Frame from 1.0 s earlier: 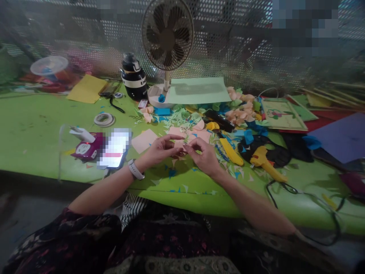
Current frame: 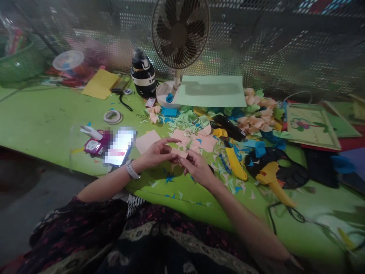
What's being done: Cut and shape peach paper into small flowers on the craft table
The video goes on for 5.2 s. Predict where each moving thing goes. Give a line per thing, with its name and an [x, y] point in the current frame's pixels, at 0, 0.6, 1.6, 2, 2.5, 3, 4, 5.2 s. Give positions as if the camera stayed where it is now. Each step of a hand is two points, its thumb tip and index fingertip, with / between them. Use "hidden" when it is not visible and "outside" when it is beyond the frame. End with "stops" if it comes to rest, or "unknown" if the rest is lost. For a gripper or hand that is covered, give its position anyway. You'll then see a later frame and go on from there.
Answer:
left hand: [178, 156]/[180, 143] [176, 155]/[179, 142] [176, 147]/[172, 152] [179, 153]/[173, 157] [180, 157]/[181, 157] [180, 158]/[184, 157] [182, 161]/[182, 164] [175, 145]/[175, 149]
right hand: [177, 159]/[181, 162] [178, 161]/[183, 163] [181, 159]/[181, 154] [181, 161]/[177, 160] [183, 155]/[183, 156] [182, 154]/[183, 157] [184, 154]/[187, 159] [206, 173]/[210, 173]

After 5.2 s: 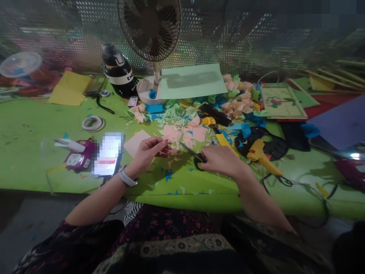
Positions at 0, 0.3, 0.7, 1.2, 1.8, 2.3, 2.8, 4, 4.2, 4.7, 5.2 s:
small folded peach paper piece: [169, 145] [169, 143] [167, 143] [170, 144] [170, 144] [168, 143] [168, 143] [167, 144] [167, 145] [173, 146] [178, 161]
black-handled scissors: [195, 155] [197, 149] [184, 146] [180, 153] [181, 151] [181, 152] [180, 152] [188, 141] stops
left hand: [168, 141]/[168, 145] [168, 140]/[169, 145] [166, 139]/[168, 144] [169, 142]/[170, 147] [169, 142]/[168, 148] [167, 140]/[168, 144] [168, 140]/[168, 145] [166, 139]/[167, 143] [165, 138]/[169, 142] [169, 145]/[171, 142] [177, 159]/[175, 156]
right hand: [202, 162]/[206, 162] [203, 156]/[207, 153] [183, 156]/[191, 154] [178, 166]/[185, 159] [177, 164]/[188, 159] [177, 163]/[188, 160] [177, 162]/[188, 160] [184, 149]/[194, 150] [188, 146]/[195, 147] [190, 146]/[194, 145] [191, 145]/[194, 143]

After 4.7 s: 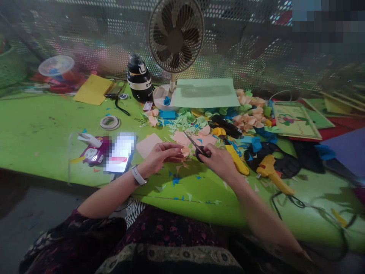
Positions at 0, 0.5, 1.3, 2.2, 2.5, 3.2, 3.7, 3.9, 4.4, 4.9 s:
small folded peach paper piece: [185, 151] [188, 167] [188, 161] [188, 154] [186, 152] [188, 157] stops
left hand: [181, 150]/[182, 147] [188, 165]/[185, 162] [187, 160]/[187, 159] [178, 154]/[177, 153] [182, 152]/[180, 145] [188, 157]/[189, 155] [190, 161]/[190, 155] [189, 160]/[190, 154] [190, 158]/[188, 154] [189, 159]/[186, 155]
right hand: [199, 154]/[203, 154] [200, 153]/[203, 151] [190, 161]/[190, 162] [196, 156]/[199, 153] [196, 153]/[196, 150] [193, 154]/[193, 157] [195, 152]/[195, 155] [195, 152]/[196, 155] [194, 153]/[196, 151] [193, 153]/[195, 151]

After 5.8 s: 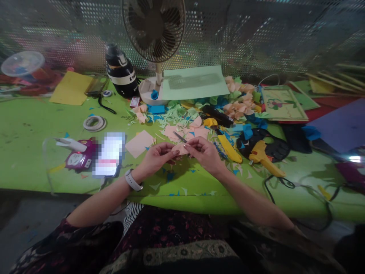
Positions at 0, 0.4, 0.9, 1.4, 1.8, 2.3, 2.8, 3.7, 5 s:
small folded peach paper piece: [180, 149] [181, 149] [181, 150] [180, 151] [178, 151] [178, 150] [179, 150] [175, 140] [183, 163]
black stapler: [217, 115] [217, 115] [217, 115] [217, 115] [217, 115] [217, 115] [217, 115] [213, 111] [198, 160]
left hand: [180, 152]/[178, 149] [180, 152]/[178, 149] [180, 151]/[178, 150] [180, 152]/[177, 153] [179, 153]/[175, 152] [178, 154]/[173, 152] [179, 154]/[174, 151] [172, 144]/[169, 143] [183, 164]/[178, 164]
right hand: [184, 147]/[187, 146] [183, 148]/[186, 146] [183, 148]/[186, 148] [183, 149]/[185, 150] [182, 150]/[184, 149] [178, 149]/[183, 149] [196, 158]/[198, 156] [217, 115]/[216, 107] [196, 164]/[194, 151]

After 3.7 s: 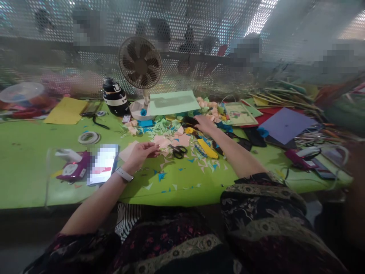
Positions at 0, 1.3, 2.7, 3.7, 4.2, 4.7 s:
small folded peach paper piece: [163, 144] [171, 164] hidden hidden hidden hidden
black stapler: [192, 123] [184, 159] [177, 163] stops
left hand: [161, 146]/[159, 147] [172, 163]/[168, 165] stops
right hand: [196, 125]/[194, 120] [182, 162]/[180, 152] [155, 146]/[159, 142] [154, 147]/[159, 143] stops

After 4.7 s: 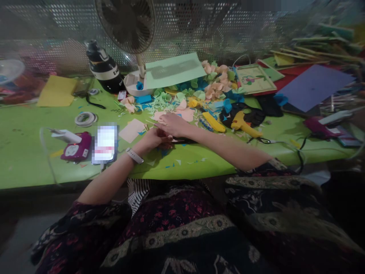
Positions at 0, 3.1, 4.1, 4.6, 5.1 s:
small folded peach paper piece: hidden hidden [173, 140] [171, 125] [171, 124]
black stapler: [181, 139] [183, 136] [188, 133] [192, 108] [194, 92]
left hand: [174, 139]/[171, 139] [184, 112]/[187, 112] [177, 139]/[173, 135] [172, 124]/[167, 130] [172, 125]/[170, 128]
right hand: [155, 124]/[160, 123] [161, 120]/[160, 120] [185, 139]/[184, 136] unknown

